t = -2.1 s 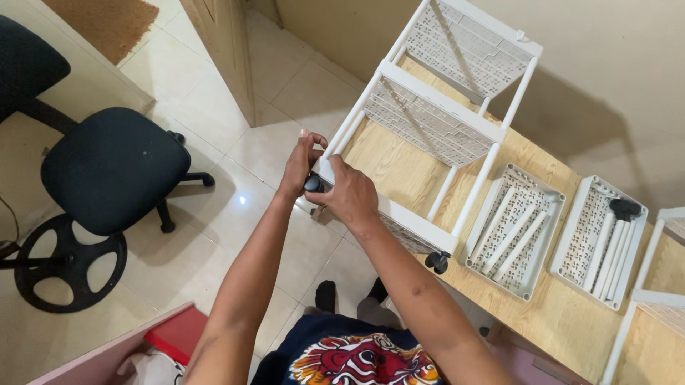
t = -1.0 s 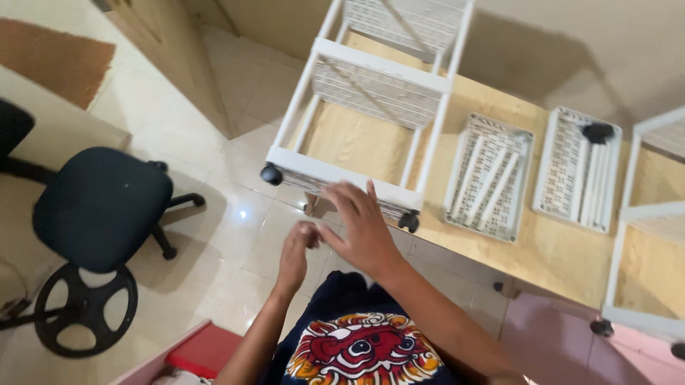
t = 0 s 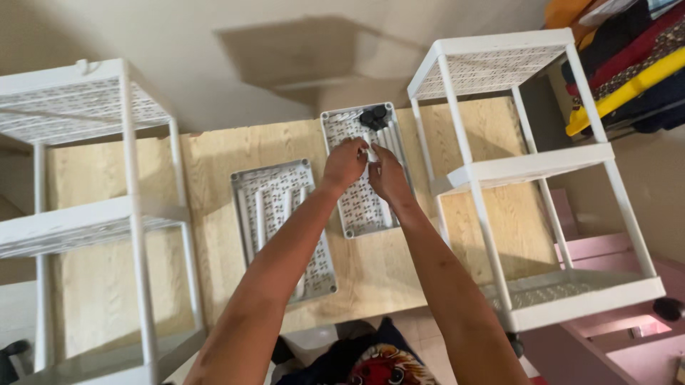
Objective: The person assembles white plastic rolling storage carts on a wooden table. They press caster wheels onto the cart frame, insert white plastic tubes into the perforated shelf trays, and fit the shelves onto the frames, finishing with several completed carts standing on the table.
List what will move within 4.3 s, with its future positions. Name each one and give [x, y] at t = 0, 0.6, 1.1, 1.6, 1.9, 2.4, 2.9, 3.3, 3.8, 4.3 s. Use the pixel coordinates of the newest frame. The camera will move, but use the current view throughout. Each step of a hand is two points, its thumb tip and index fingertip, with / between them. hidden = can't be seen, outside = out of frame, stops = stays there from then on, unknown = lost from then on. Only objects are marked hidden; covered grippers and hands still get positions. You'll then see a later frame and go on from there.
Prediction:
black caster wheel: [369, 120] [366, 121] [313, 269] outside [193, 369] [187, 380] [189, 375] [188, 377] [187, 365] [174, 380]
left hand: [366, 151]/[367, 141] [371, 130]/[361, 111] [317, 281]/[315, 265] outside/[223, 371] [197, 357]/[198, 349] [195, 364]/[198, 362] [194, 360]/[200, 356] [187, 357]/[199, 354] [195, 344]/[202, 348] [195, 347]/[205, 347]
right hand: [373, 160]/[372, 139] [371, 142]/[374, 113] [321, 270]/[317, 258] [230, 356]/[213, 319] [220, 329]/[205, 296] [214, 362]/[198, 326] [204, 367]/[197, 345] [196, 364]/[198, 347] [192, 362]/[195, 344] [189, 366]/[178, 327]

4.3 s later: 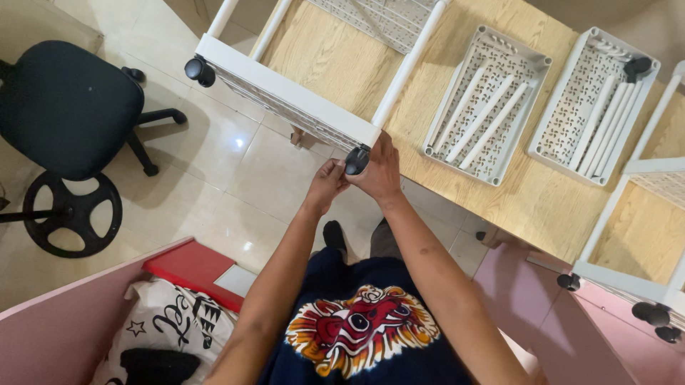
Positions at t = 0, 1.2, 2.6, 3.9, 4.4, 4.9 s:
white three-tier plastic cart: [337, 37] [331, 61] outside stops
black caster wheel: [356, 160] [365, 156] [372, 161] stops
black caster wheel: [637, 67] [637, 67] [637, 67] [627, 84] [589, 71] [485, 157]
left hand: [345, 158]/[350, 164] [363, 145]/[362, 110] [528, 165]/[542, 149] [637, 79]/[648, 66] [592, 80]/[585, 68] [490, 161]/[481, 159]
right hand: [342, 166]/[364, 128] [354, 160]/[366, 134] [531, 156]/[542, 145] [620, 100]/[650, 71] [568, 127]/[598, 91] [504, 168]/[511, 158]

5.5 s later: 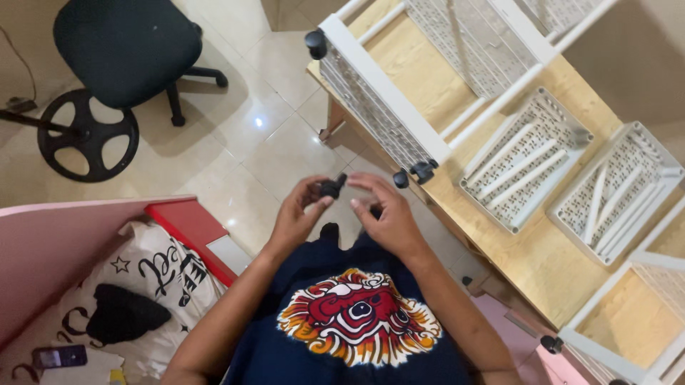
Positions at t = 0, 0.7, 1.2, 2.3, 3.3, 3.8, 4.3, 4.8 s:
white three-tier plastic cart: [471, 59] [476, 27] [477, 30] [464, 56] [449, 17] stops
black caster wheel: [331, 187] [307, 83] hidden [317, 79] [302, 90] [302, 90] [302, 90] hidden
left hand: [330, 201]/[326, 179] [316, 99]/[310, 80] [308, 98]/[320, 57] [313, 97]/[337, 74] outside [449, 239]/[463, 234] [494, 213]/[495, 206] [547, 112]/[544, 106]
right hand: [357, 203]/[355, 183] [361, 99]/[373, 65] [352, 104]/[375, 76] [350, 112]/[375, 90] [356, 157]/[387, 142] [452, 265]/[471, 255] [495, 255]/[512, 240] [551, 156]/[562, 143]

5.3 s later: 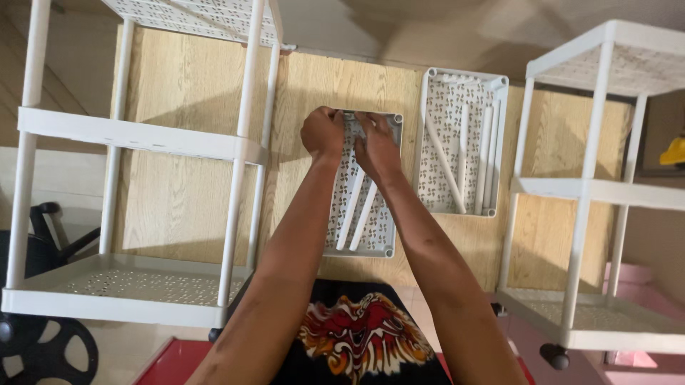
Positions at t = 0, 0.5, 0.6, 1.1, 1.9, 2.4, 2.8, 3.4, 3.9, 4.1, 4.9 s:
white three-tier plastic cart: [139, 144] [139, 144] [139, 144] [139, 144] [166, 144] [167, 143] [171, 144] [153, 141] [155, 139] [147, 144] [147, 144]
left hand: [340, 111]/[337, 115] [335, 111]/[329, 109] [320, 90]/[311, 90] outside outside outside outside outside outside outside [340, 116]/[329, 118]
right hand: [359, 140]/[358, 113] [363, 138]/[362, 111] [360, 130]/[358, 111] [239, 15]/outside outside outside outside outside outside outside [357, 117]/[361, 108]

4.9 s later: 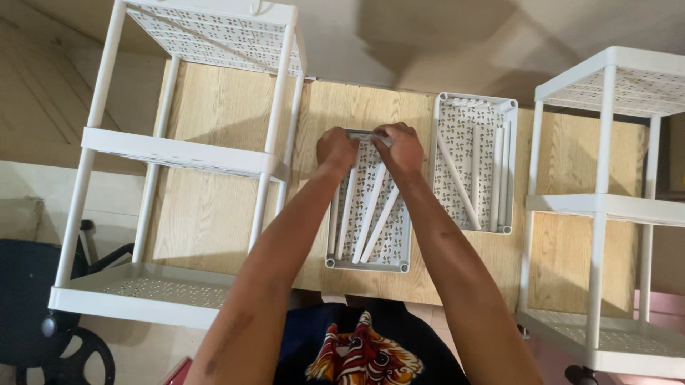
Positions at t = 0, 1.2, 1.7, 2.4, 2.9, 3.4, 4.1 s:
small white plastic hook: hidden [246, 150] [146, 126] [152, 135] [149, 139] [148, 141] hidden
small white plastic hook: hidden [310, 145] [205, 136] [212, 139] [209, 143] [213, 153] [208, 160]
left hand: [357, 138]/[346, 140] [251, 145]/[245, 127] [156, 123]/[156, 112] [161, 130]/[164, 129] [160, 132]/[163, 133] [151, 128]/[160, 128] [211, 145]/[212, 126]
right hand: [373, 138]/[377, 131] [323, 141]/[323, 134] [217, 145]/[225, 142] [214, 143]/[227, 126] [210, 145]/[223, 128] [214, 174]/[225, 138] [347, 177]/[353, 165]

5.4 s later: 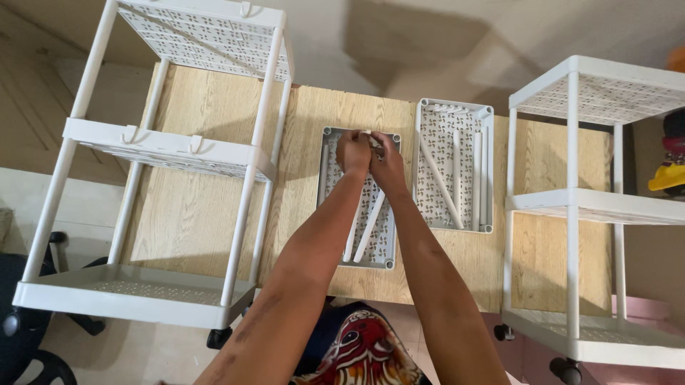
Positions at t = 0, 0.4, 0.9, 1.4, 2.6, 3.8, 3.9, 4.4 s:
small white plastic hook: [366, 134] [359, 104] [275, 98] [177, 125] hidden [157, 139] stops
white plastic tube: [369, 225] [369, 225] [369, 225] [369, 225] [369, 225] [414, 248] [415, 248] [400, 259]
left hand: [363, 127]/[362, 129] [356, 104]/[360, 97] [277, 106]/[268, 87] [183, 135]/[182, 115] [149, 127]/[146, 104] [374, 278]/[376, 258] [378, 275]/[380, 258] [387, 268]/[385, 261]
right hand: [368, 146]/[372, 128] [374, 128]/[365, 107] [290, 104]/[278, 102] [204, 149]/[212, 127] [251, 139]/[253, 119] [397, 264]/[396, 254] [398, 264]/[397, 254] [388, 267]/[393, 256]

